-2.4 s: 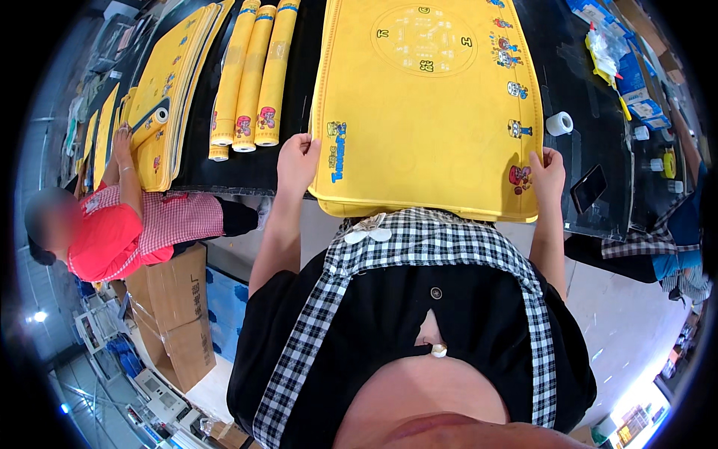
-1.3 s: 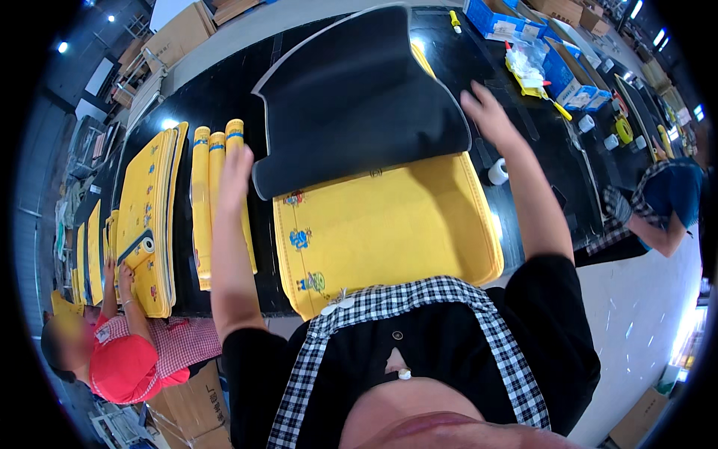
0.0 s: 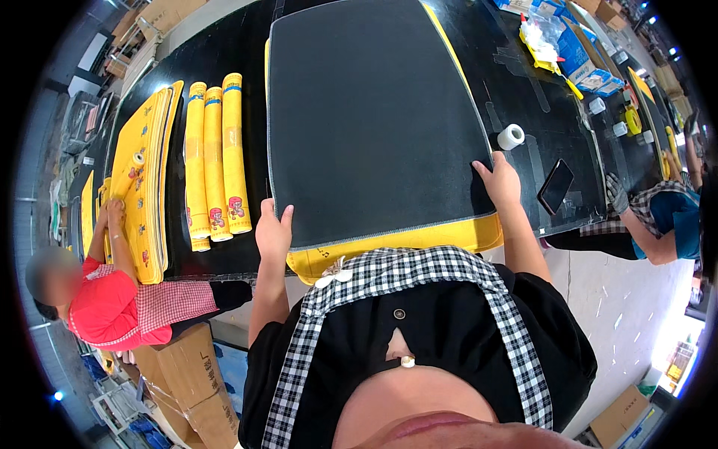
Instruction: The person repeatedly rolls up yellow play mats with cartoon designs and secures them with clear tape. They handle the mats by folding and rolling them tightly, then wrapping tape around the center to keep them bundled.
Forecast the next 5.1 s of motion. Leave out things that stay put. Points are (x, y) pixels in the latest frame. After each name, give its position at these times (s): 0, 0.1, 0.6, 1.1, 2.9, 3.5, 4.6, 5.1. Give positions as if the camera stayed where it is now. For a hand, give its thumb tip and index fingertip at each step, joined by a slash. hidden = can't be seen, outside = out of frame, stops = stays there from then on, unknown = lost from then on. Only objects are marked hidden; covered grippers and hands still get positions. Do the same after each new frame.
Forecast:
yellow cartoon play mat with black backing: (370, 112) (370, 112) (388, 102) (371, 101) (378, 124) (378, 128) (381, 117) (382, 108)
left hand: (288, 206)/(275, 202) (292, 204)/(279, 194) (393, 183)/(389, 167) (293, 202)/(282, 192) (378, 226)/(380, 213) (370, 209)/(357, 209) (319, 197)/(305, 210) (315, 213)/(304, 208)
right hand: (475, 162)/(492, 160) (474, 162)/(491, 159) (476, 165)/(492, 159) (472, 165)/(489, 163) (402, 220)/(400, 211) (396, 205)/(409, 198) (456, 176)/(470, 182) (448, 190)/(462, 186)

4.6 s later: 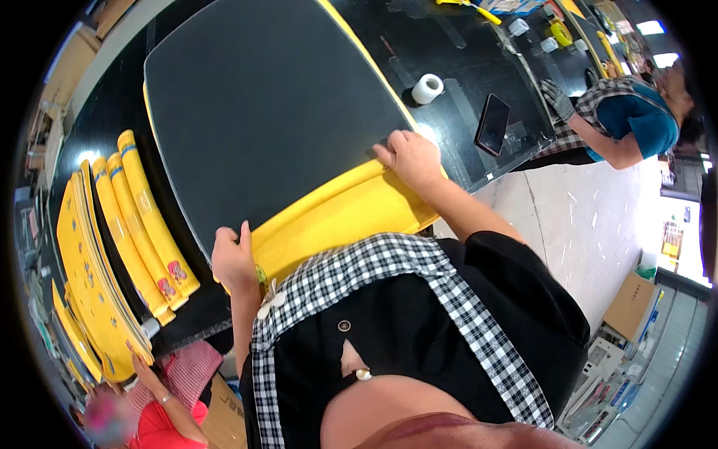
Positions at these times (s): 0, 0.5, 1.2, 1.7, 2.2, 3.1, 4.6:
yellow cartoon play mat with black backing: (275, 118) (272, 108) (265, 113) (256, 89) (246, 64) (213, 34) (281, 149)
left hand: (244, 226)/(236, 245) (247, 242)/(235, 242) (243, 232)/(228, 224) (239, 180)/(224, 174) (226, 135)/(214, 135) (217, 92)/(190, 79) (197, 236)/(186, 237)
right hand: (377, 149)/(394, 149) (372, 169)/(386, 159) (355, 151)/(369, 140) (314, 96)/(331, 93) (288, 65)/(301, 60) (244, 77)/(248, 38) (404, 106)/(415, 108)

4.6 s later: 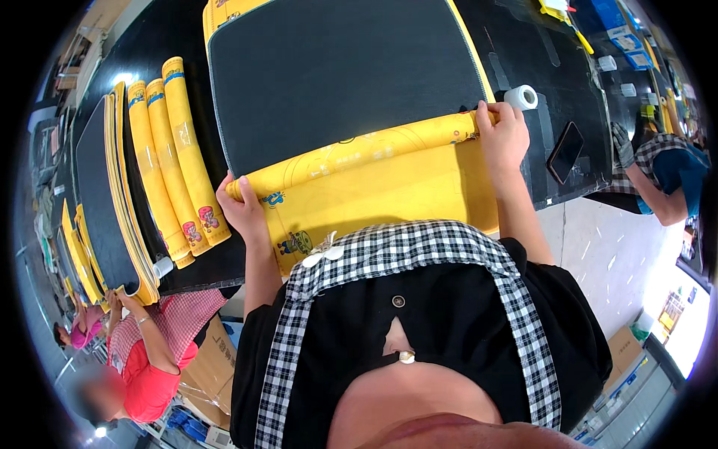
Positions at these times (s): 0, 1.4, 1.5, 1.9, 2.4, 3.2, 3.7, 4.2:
yellow cartoon play mat with black backing: (353, 112) (339, 91) (364, 161) (366, 141) (373, 141) (356, 140) stops
roll of clear tape: (521, 99) (521, 99) (521, 99) (521, 99) (507, 74) (330, 102) (312, 81) (322, 106)
left hand: (241, 178)/(229, 177) (335, 114)/(314, 91) (362, 190)/(347, 159) (368, 161)/(356, 126) (369, 158)/(357, 121) (329, 110)/(332, 111) (333, 114)/(310, 95) (323, 112)/(322, 106)
right hand: (482, 105)/(489, 110) (365, 108)/(374, 70) (393, 179)/(400, 143) (396, 93)/(413, 78) (498, 79)/(510, 62) (342, 107)/(329, 89) (324, 80)/(323, 76) (330, 86)/(339, 87)

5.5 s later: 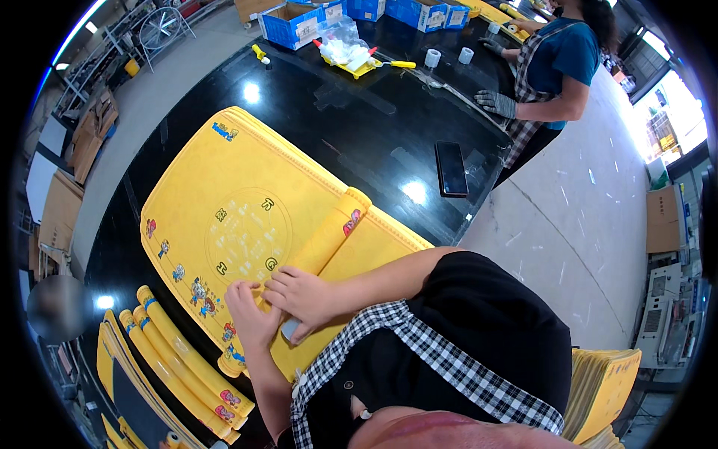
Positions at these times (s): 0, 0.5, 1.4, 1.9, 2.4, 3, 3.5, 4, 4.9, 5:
yellow cartoon play mat with black backing: (298, 273) (290, 272) (309, 312) (263, 227) (271, 235) (256, 200) (241, 270) (176, 364) (171, 357) (171, 357)
roll of clear tape: (294, 330) (287, 318) (310, 342) (258, 264) (276, 266) (273, 237) (281, 290) (292, 306) (378, 167) (378, 167)
left hand: (270, 301)/(252, 290) (300, 327)/(296, 315) (311, 343)/(313, 332) (264, 259)/(265, 259) (281, 266)/(287, 265) (269, 243)/(273, 234) (239, 312)/(197, 301) (206, 380)/(182, 385) (287, 365)/(257, 369) (281, 373)/(255, 380)
right hand: (295, 342)/(269, 294) (280, 327)/(265, 282) (332, 315)/(298, 296) (280, 239)/(261, 211) (274, 217)/(262, 197) (244, 220)/(242, 193) (253, 268)/(214, 264) (302, 317)/(265, 302) (381, 213)/(379, 197) (379, 231)/(379, 200)

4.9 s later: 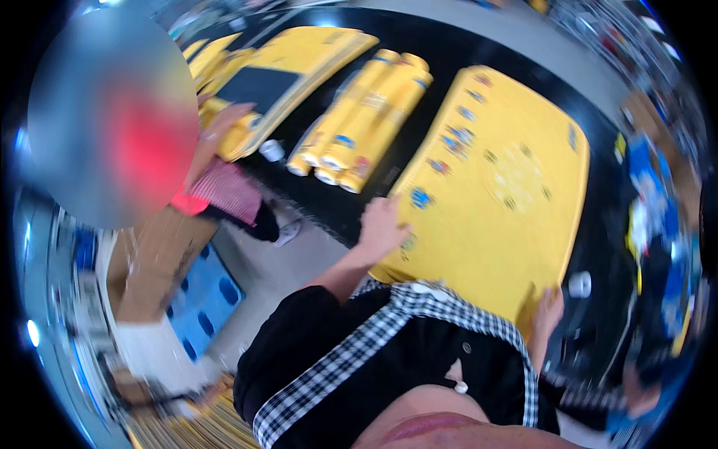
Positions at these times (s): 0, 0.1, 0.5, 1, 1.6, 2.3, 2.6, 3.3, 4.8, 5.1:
yellow cartoon play mat with black backing: (516, 177) (513, 172) (519, 175) (520, 172) (506, 164) (504, 212) (512, 205) (506, 181) (512, 187) (512, 187)
left hand: (407, 227)/(397, 198) (398, 222)/(386, 196) (383, 211)/(383, 210) (415, 165)/(412, 168) (544, 209)/(548, 206) (464, 140)/(458, 145) (482, 118)/(482, 102) (456, 102)/(447, 90) (465, 234)/(474, 233) (466, 244)/(475, 238)
right hand: (547, 291)/(556, 286) (531, 293)/(553, 287) (536, 304)/(551, 306) (575, 254)/(563, 247) (462, 155)/(473, 155) (570, 227)/(587, 239) (571, 219)/(585, 214) (576, 192)/(588, 194) (503, 251)/(504, 248) (490, 253)/(495, 244)

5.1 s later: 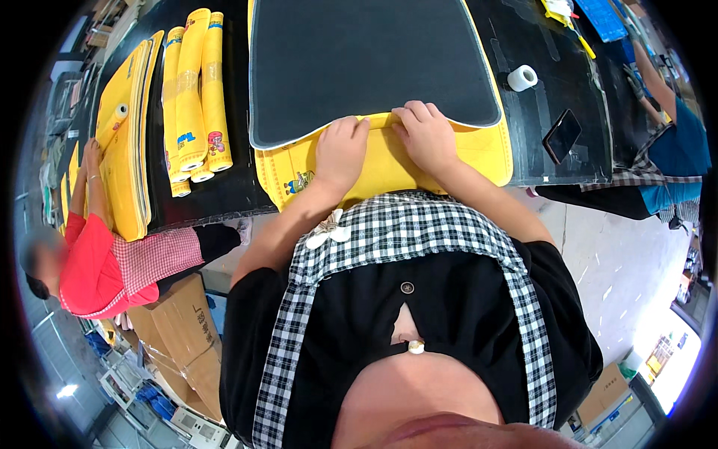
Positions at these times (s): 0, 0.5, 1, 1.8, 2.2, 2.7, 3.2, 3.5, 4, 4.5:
yellow cartoon play mat with black backing: (370, 43) (367, 49) (377, 43) (376, 42) (368, 44) (358, 36) (377, 23) (370, 10) outside outside
left hand: (365, 137)/(369, 124) (366, 141)/(363, 129) (357, 123)/(343, 122) (312, 118)/(296, 131) (309, 114)/(294, 128) (312, 120)/(296, 119) (305, 123)/(292, 114) (293, 72)/(284, 66) (316, 44)/(308, 33) (322, 13)/outside
right hand: (398, 126)/(396, 115) (394, 134)/(395, 126) (391, 117)/(405, 112) (449, 102)/(465, 107) (450, 96)/(466, 104) (443, 102)/(458, 97) (439, 98)/(452, 92) (424, 41)/(439, 44) (405, 17)/(417, 22) outside

